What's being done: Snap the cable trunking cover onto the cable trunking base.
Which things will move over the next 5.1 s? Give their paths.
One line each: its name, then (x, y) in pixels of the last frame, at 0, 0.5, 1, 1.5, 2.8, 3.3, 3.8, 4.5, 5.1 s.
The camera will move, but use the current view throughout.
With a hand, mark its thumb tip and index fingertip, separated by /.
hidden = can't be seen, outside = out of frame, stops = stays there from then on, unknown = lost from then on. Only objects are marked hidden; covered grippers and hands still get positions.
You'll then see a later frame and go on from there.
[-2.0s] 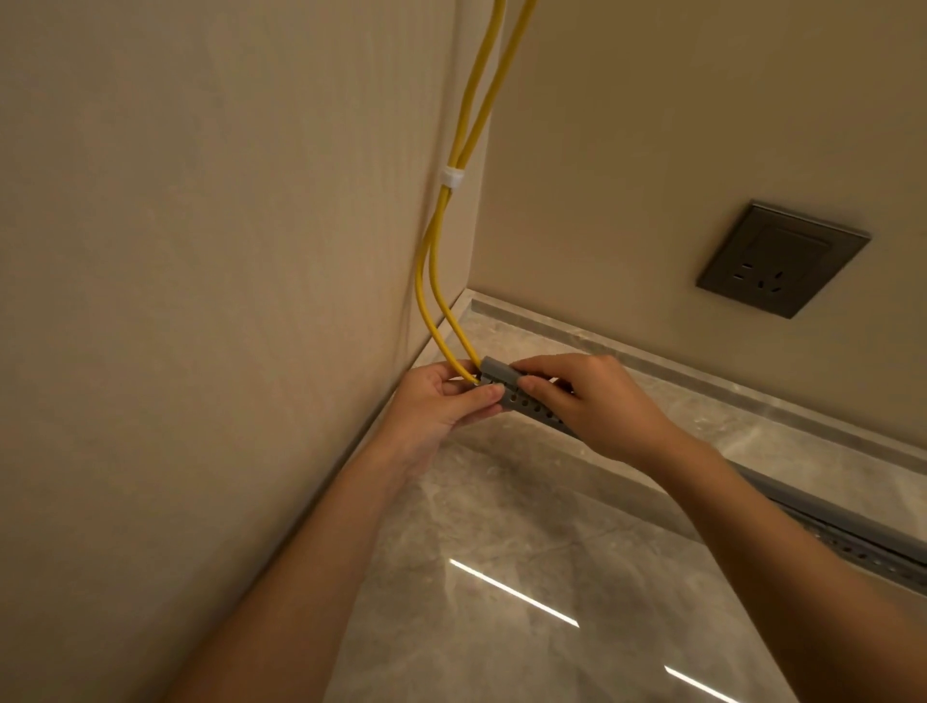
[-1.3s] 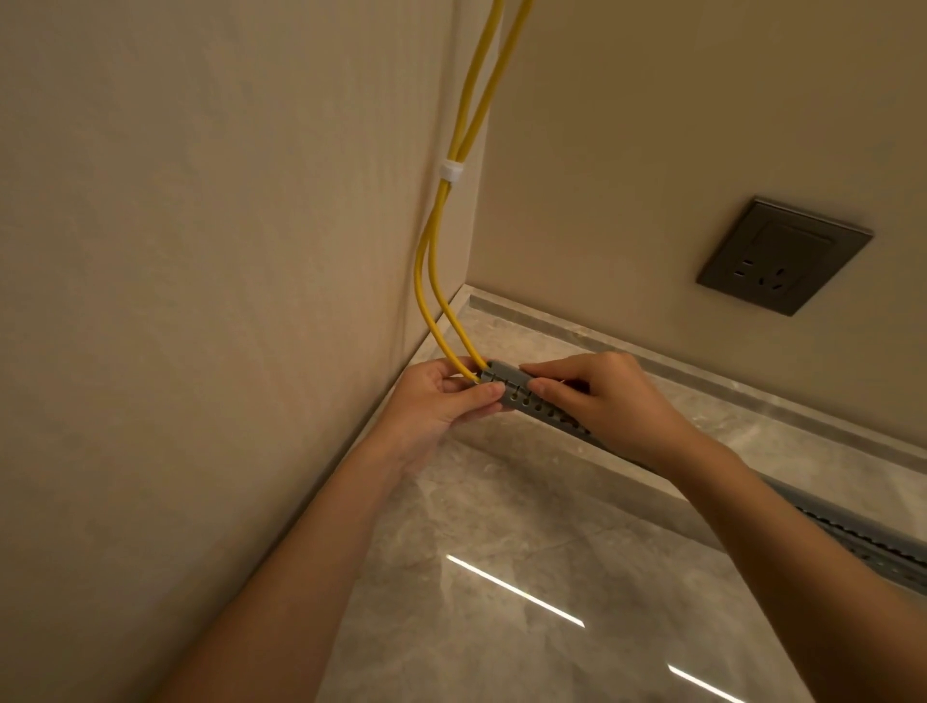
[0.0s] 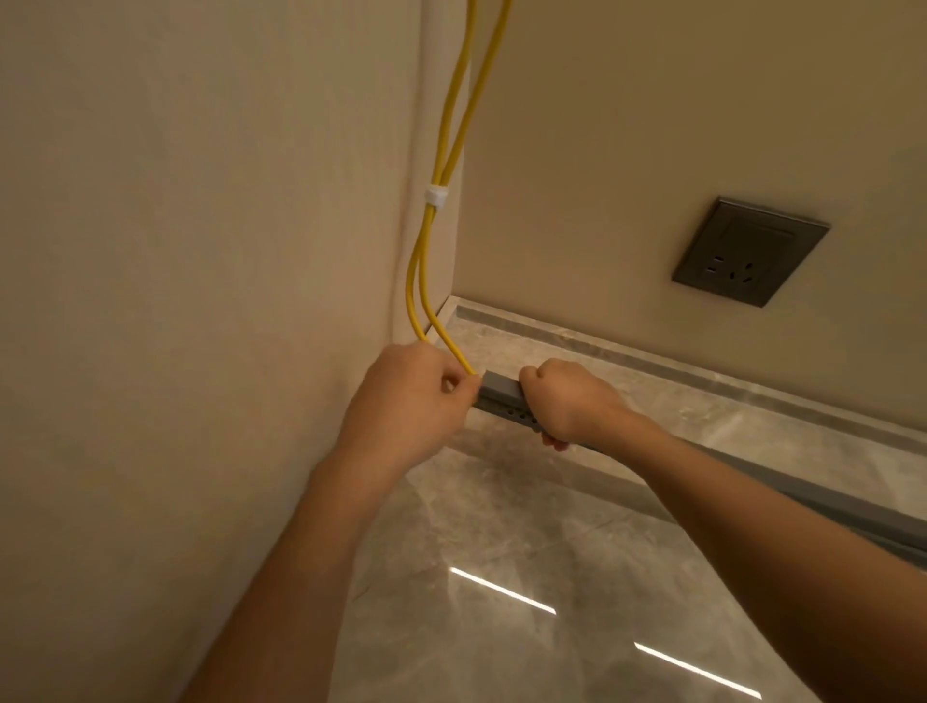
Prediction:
gray trunking cover strip: (717, 458) (702, 467) (656, 451) (774, 489) (651, 459) (643, 452) (620, 438) (608, 438) (629, 437)
gray slotted trunking base: (521, 415) (762, 513) (655, 469) (641, 474) (651, 479) (644, 472) (622, 461) (610, 455) (629, 452)
left hand: (479, 371)/(477, 394) (516, 363)/(494, 397) (503, 364)/(524, 356) (532, 392)/(518, 422) (530, 361)/(500, 381) (497, 384)/(502, 397) (480, 383)/(483, 383) (470, 386)/(471, 385) (482, 361)/(482, 372)
right hand: (540, 394)/(532, 405) (537, 407)/(530, 400) (568, 385)/(570, 429) (565, 401)/(564, 429) (521, 427)/(537, 457) (534, 425)/(542, 449) (504, 423)/(513, 439) (495, 421)/(511, 440) (515, 361)/(542, 426)

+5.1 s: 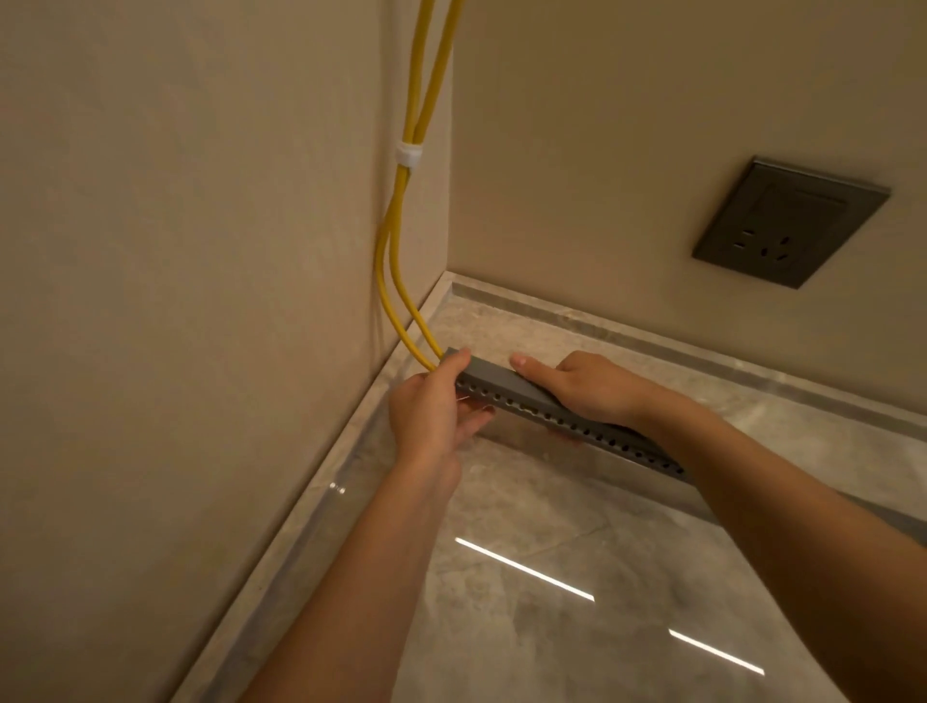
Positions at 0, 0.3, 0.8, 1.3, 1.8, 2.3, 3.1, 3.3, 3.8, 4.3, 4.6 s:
gray trunking cover strip: (630, 438) (604, 421) (603, 433) (700, 473) (819, 519) (821, 518) (831, 516) (836, 517) (859, 526) (906, 544) (899, 540)
gray slotted trunking base: (630, 454) (604, 436) (610, 450) (699, 484) (694, 497) (867, 568) (831, 546) (838, 545) (861, 555) (907, 572) (906, 571)
left hand: (470, 350)/(470, 362) (478, 347)/(476, 356) (473, 351)/(467, 366) (495, 368)/(489, 373) (596, 425)/(594, 426) (589, 414)/(579, 430) (585, 448)/(563, 468) (586, 477)/(608, 420) (589, 469)/(592, 437) (578, 462)/(584, 431) (573, 464)/(582, 431)
right hand: (506, 350)/(537, 419) (523, 354)/(523, 385) (509, 351)/(535, 393) (605, 391)/(643, 425) (612, 399)/(634, 434) (606, 473)/(617, 429) (665, 475)/(657, 455) (662, 472)/(656, 451) (681, 480)/(692, 452) (704, 484)/(715, 470) (698, 485)/(706, 469)

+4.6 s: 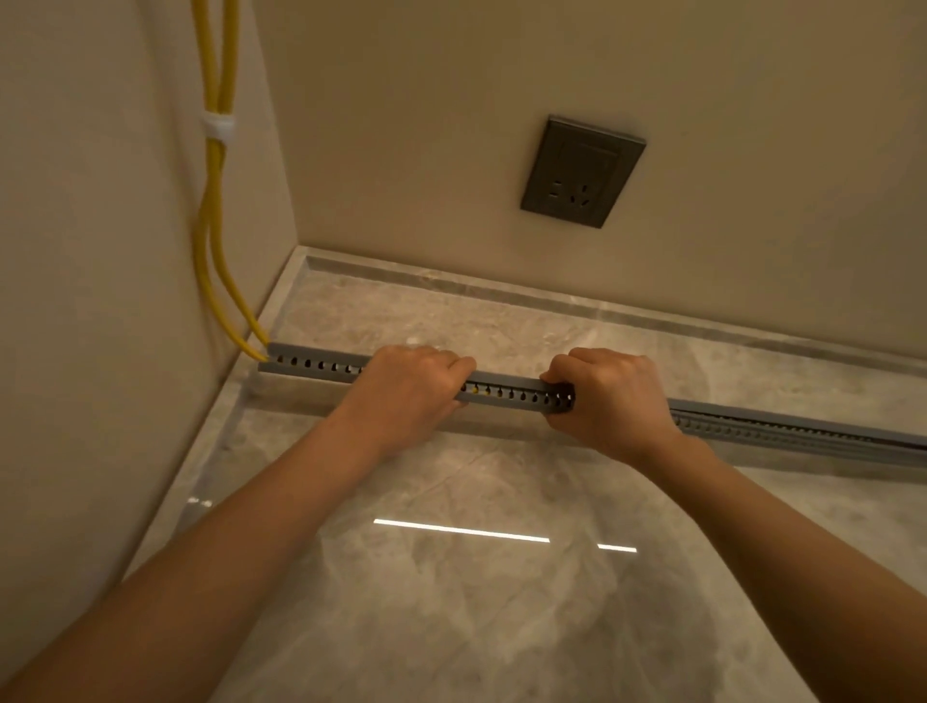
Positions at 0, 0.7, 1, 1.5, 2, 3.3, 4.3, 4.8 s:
gray trunking cover strip: (678, 406) (670, 413) (670, 413) (714, 417) (711, 414) (634, 415) (660, 412) (661, 407)
gray slotted trunking base: (684, 426) (678, 432) (677, 432) (718, 437) (715, 432) (633, 431) (656, 427) (661, 423)
left hand: (449, 408)/(451, 376) (489, 427)/(509, 412) (533, 394)/(530, 375) (493, 433)/(510, 413) (496, 416)/(518, 400) (519, 449)/(551, 436) (624, 431)/(633, 432) (600, 438)/(622, 426)
right hand: (549, 401)/(552, 387) (548, 414)/(563, 400) (552, 426)/(556, 400) (595, 420)/(598, 395) (590, 411)/(591, 395) (650, 444)/(660, 412) (647, 430)/(661, 416) (676, 430)/(676, 407)

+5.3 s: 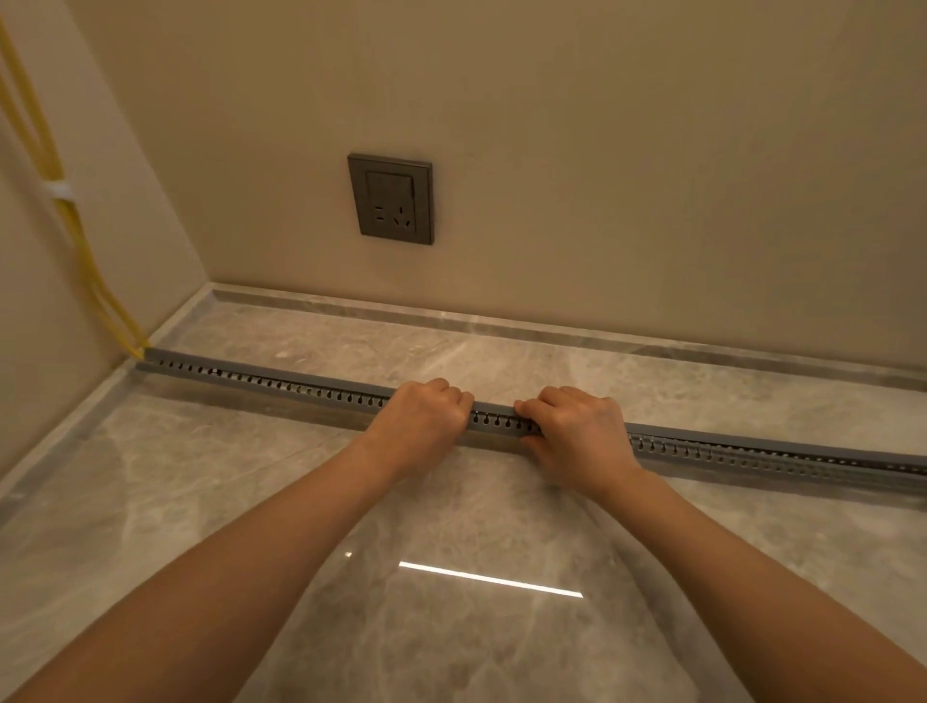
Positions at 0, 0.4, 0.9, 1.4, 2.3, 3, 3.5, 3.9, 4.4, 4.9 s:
gray trunking cover strip: (500, 410) (510, 410) (517, 410) (542, 416) (569, 416) (589, 414) (588, 419) (585, 418) (613, 423) (622, 426)
gray slotted trunking base: (500, 426) (513, 426) (520, 428) (543, 432) (570, 432) (589, 431) (590, 436) (587, 434) (619, 439) (625, 443)
left hand: (434, 438)/(442, 426) (477, 434)/(489, 416) (491, 429)/(497, 414) (489, 439)/(497, 415) (564, 435)/(553, 419) (542, 440)/(545, 416) (547, 441)/(545, 418) (540, 441)/(546, 418) (592, 448)/(608, 427) (573, 461)/(594, 440)
right hand: (529, 441)/(524, 416) (526, 439)/(528, 417) (514, 436)/(526, 414) (574, 450)/(574, 417) (563, 437)/(575, 419) (637, 451)/(633, 419) (636, 449)/(634, 423) (634, 454)/(634, 426) (632, 447)/(637, 426) (658, 452)/(645, 419)

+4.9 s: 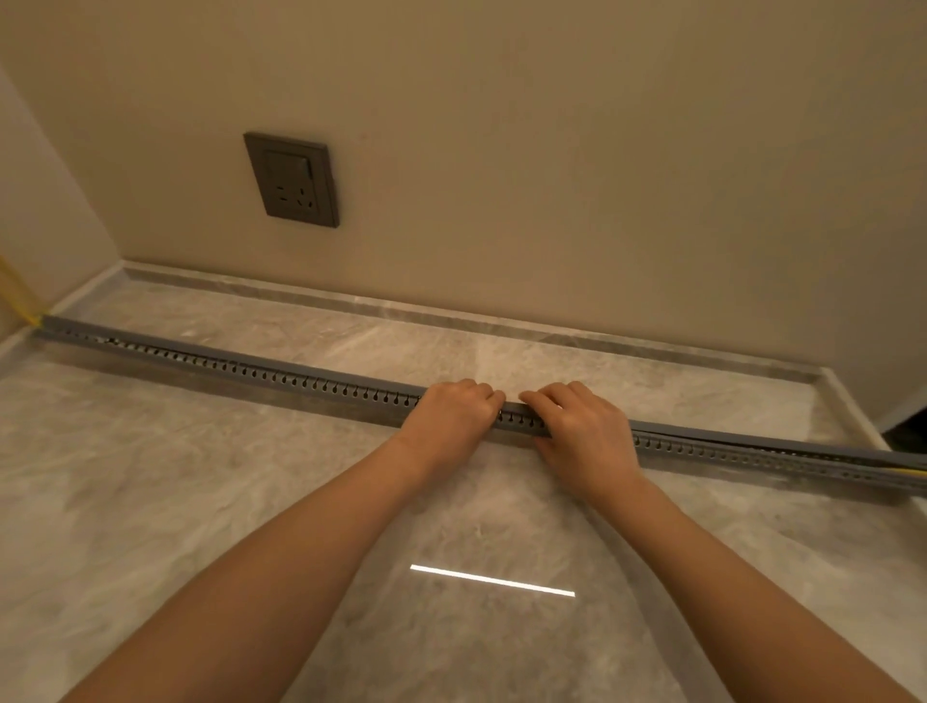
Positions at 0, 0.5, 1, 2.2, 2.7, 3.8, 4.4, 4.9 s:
gray trunking cover strip: (510, 407) (516, 408) (516, 404) (542, 411) (556, 414) (558, 414) (541, 407) (530, 402)
gray slotted trunking base: (511, 423) (515, 423) (515, 420) (545, 428) (556, 430) (559, 429) (543, 422) (530, 417)
left hand: (463, 441)/(481, 420) (481, 407)/(495, 393) (482, 413)/(488, 399) (530, 408)/(527, 398) (538, 408)/(534, 403) (538, 410)/(528, 405) (535, 440)/(515, 384) (574, 420)/(568, 411)
right hand: (543, 433)/(530, 400) (565, 446)/(564, 424) (571, 445)/(565, 425) (567, 447)/(571, 433) (581, 456)/(586, 423) (594, 436)/(591, 404) (570, 427)/(583, 405) (588, 426)/(584, 408)

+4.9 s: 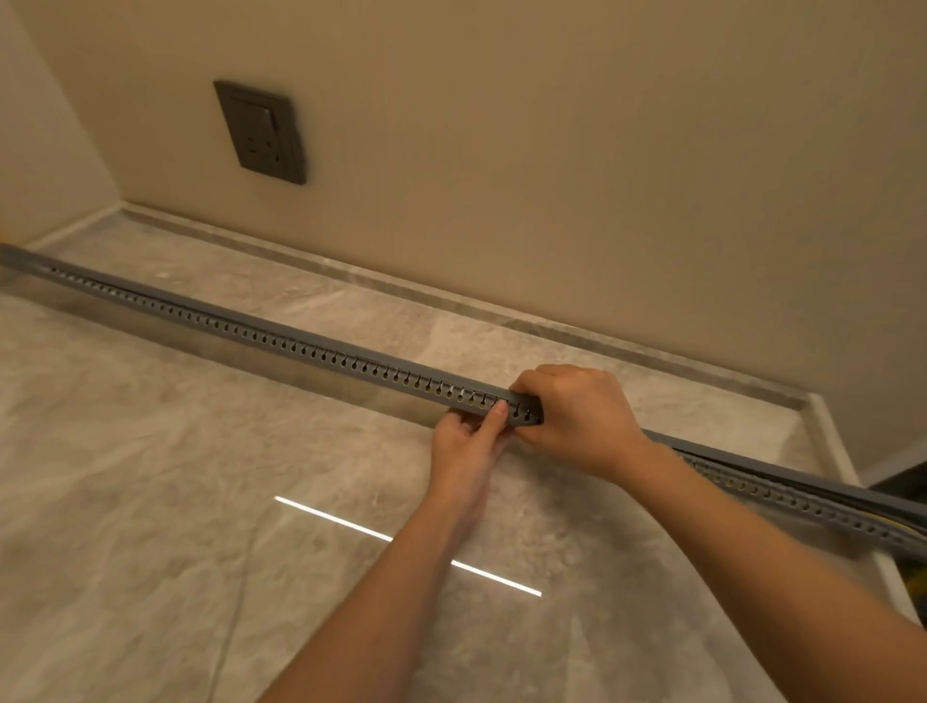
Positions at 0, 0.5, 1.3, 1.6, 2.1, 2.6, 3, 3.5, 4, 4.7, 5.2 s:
gray trunking cover strip: (456, 381) (454, 383) (451, 383) (453, 381) (452, 373) (543, 416) (550, 419) (551, 422) (556, 418) (572, 430) (504, 397)
gray slotted trunking base: (456, 397) (454, 400) (451, 400) (453, 398) (444, 387) (542, 433) (549, 436) (550, 438) (588, 447) (599, 453) (489, 407)
left hand: (501, 406)/(501, 397) (502, 409)/(499, 399) (498, 407)/(489, 402) (498, 406)/(491, 402) (513, 428)/(529, 392) (499, 433)/(513, 417) (494, 433)/(513, 420) (514, 433)/(522, 418) (594, 442)/(588, 437) (594, 443)/(591, 444) (539, 452)/(559, 439)
right hand: (510, 414)/(513, 396) (524, 397)/(539, 420) (529, 407)/(534, 400) (530, 405)/(533, 399) (554, 443)/(558, 419) (581, 457)/(586, 422) (593, 462)/(597, 435) (592, 461)/(601, 441) (590, 447)/(604, 435) (596, 454)/(614, 432) (596, 445)/(610, 425)

